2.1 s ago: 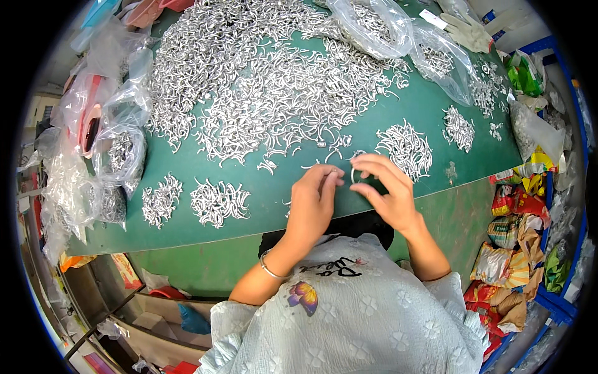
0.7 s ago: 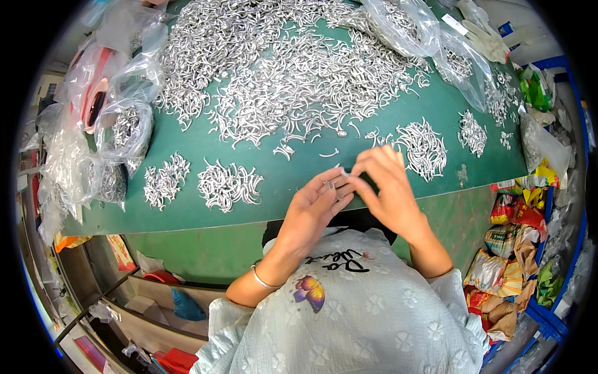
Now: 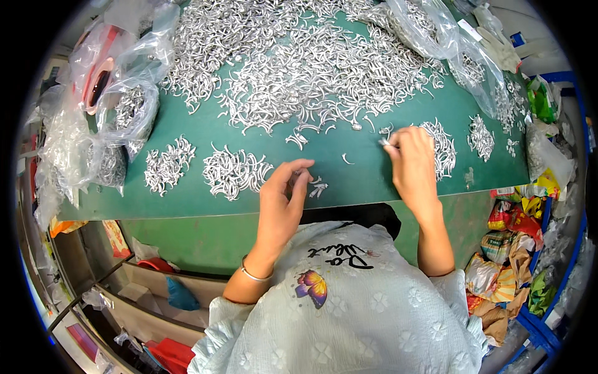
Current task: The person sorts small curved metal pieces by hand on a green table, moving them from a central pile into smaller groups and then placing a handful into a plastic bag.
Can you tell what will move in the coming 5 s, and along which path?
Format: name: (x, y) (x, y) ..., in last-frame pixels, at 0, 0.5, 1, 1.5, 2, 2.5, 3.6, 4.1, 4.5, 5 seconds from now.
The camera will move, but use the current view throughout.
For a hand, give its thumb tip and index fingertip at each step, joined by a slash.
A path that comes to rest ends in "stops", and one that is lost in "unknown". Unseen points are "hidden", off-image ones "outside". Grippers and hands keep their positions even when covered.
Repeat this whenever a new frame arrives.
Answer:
small bunch of long curved metal pieces: hidden hidden hidden hidden (356, 194) (282, 196) hidden hidden hidden hidden
small cluster of short metal pieces: (318, 187) (318, 187) (318, 187) (318, 187) (318, 187) (318, 187) (319, 186) (321, 182) (305, 190) hidden
left hand: (305, 176)/(312, 163) (344, 156)/(343, 147) (355, 152)/(358, 147) (353, 154)/(367, 152) (358, 168)/(374, 161) (273, 179)/(290, 164) (274, 173)/(272, 156) (317, 218)/(326, 206) (291, 187)/(316, 177) (179, 157)/(175, 145)
right hand: (384, 150)/(389, 145) (415, 144)/(424, 137) (430, 149)/(436, 145) (384, 142)/(390, 139) (377, 132)/(385, 132) (357, 167)/(361, 155) (322, 193)/(321, 175) (329, 189)/(327, 178) (316, 194)/(311, 184) (294, 190)/(283, 168)

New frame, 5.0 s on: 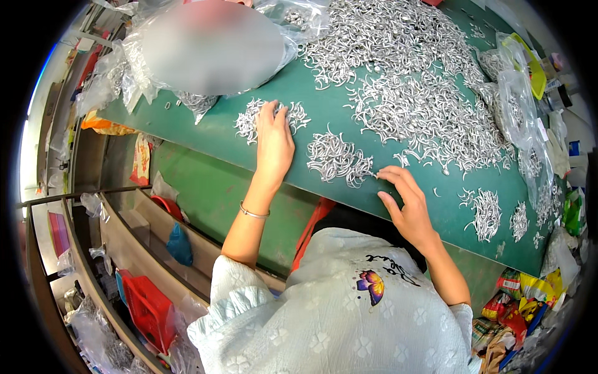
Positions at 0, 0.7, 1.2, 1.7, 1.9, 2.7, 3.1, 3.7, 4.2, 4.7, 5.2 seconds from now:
handful of curved metal pieces: (337, 158) (344, 142) (341, 146) (326, 139) (323, 142) (317, 144) (303, 128) (170, 61) hidden hidden hidden
left hand: (286, 119)/(286, 107) (346, 149)/(340, 128) (333, 135)/(331, 124) (310, 127)/(323, 125) (313, 124)/(323, 123) (296, 121)/(301, 119) (285, 105)/(290, 103) (158, 56)/(159, 52) (199, 58)/(201, 50) (341, 163)/(353, 169) (171, 61)/(177, 61)
right hand: (380, 198)/(381, 176) (348, 151)/(347, 130) (352, 138)/(342, 126) (322, 126)/(314, 118) (333, 123)/(323, 110) (348, 177)/(352, 163) (354, 187)/(361, 176) (364, 186)/(365, 177) (377, 180)/(373, 172) (357, 179)/(350, 172) (354, 192)/(348, 188)

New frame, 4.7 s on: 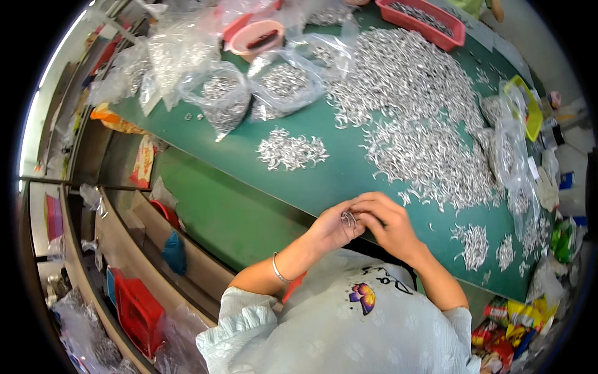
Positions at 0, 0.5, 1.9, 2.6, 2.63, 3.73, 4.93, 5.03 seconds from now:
left hand: (349, 197)/(359, 203) (195, 75)/(200, 76) (396, 196)/(404, 187) (420, 186)/(443, 168) (419, 185)/(442, 169) (446, 229)/(456, 222) (410, 172)/(419, 157) (407, 177)/(419, 160)
right hand: (364, 214)/(359, 207) (359, 224)/(354, 219) (427, 216)/(433, 206) (422, 197)/(442, 174) (425, 196)/(446, 174) (393, 134)/(403, 133) (435, 180)/(438, 173) (441, 180)/(443, 173)

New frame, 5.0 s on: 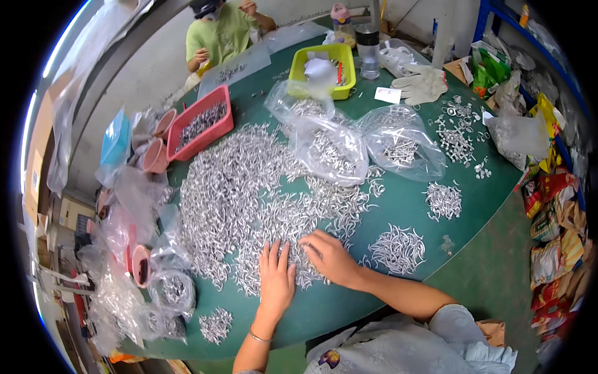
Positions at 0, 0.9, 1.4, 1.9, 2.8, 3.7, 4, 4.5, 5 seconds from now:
large spread of curved metal pieces: (297, 229) (294, 238) (293, 239) (294, 242) (302, 244) (299, 243) (297, 244) (290, 238) (290, 238)
left hand: (291, 265)/(286, 244) (279, 287)/(289, 266) (280, 301)/(287, 286) (268, 263)/(269, 252) (272, 255)/(273, 246) (262, 251)/(262, 240) (269, 251)/(268, 240) (219, 267)/(223, 261) (211, 228)/(192, 216)
right hand: (306, 247)/(303, 240) (326, 232)/(325, 218) (324, 268)/(311, 245) (315, 253)/(311, 234) (296, 244)/(282, 225) (309, 257)/(295, 241) (312, 261)/(301, 245) (325, 261)/(317, 251) (328, 246)/(319, 234)

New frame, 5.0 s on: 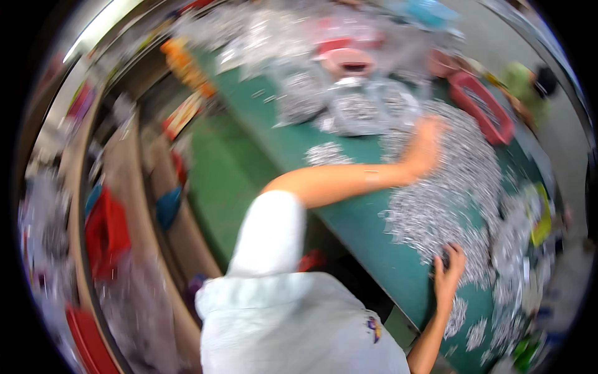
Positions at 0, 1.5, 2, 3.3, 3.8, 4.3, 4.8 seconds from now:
small rounded metal piece: hidden hidden (453, 250) (432, 237) (399, 248) (394, 257) (391, 255)
left hand: (435, 149)/(445, 130) (391, 237)/(415, 219) (402, 216)/(409, 210) (392, 218)/(407, 209) (394, 251)/(401, 244) (394, 265)/(403, 262) (393, 260)/(399, 260)
right hand: (437, 259)/(446, 248) (407, 249)/(426, 229) (452, 257)/(460, 249) (430, 241)/(435, 236) (419, 255)/(425, 250) (402, 255)/(423, 240) (412, 258)/(430, 241)

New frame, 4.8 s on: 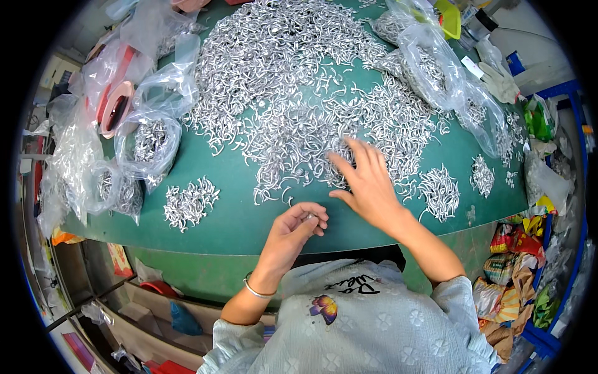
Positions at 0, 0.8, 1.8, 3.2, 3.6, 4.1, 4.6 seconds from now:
small rounded metal piece: (309, 217) (309, 219) (316, 220) (307, 210) (318, 207) (321, 214) (325, 218)
left hand: (316, 219)/(322, 211) (313, 221)/(319, 214) (315, 222)/(325, 207) (313, 215)/(316, 200) (314, 213)/(321, 196) (318, 217)/(326, 201) (321, 219)/(330, 204)
right hand: (337, 187)/(336, 158) (414, 119)/(403, 111) (351, 187)/(368, 156) (394, 162)/(398, 161) (400, 153)/(407, 135) (348, 206)/(351, 170) (376, 180)/(381, 163)

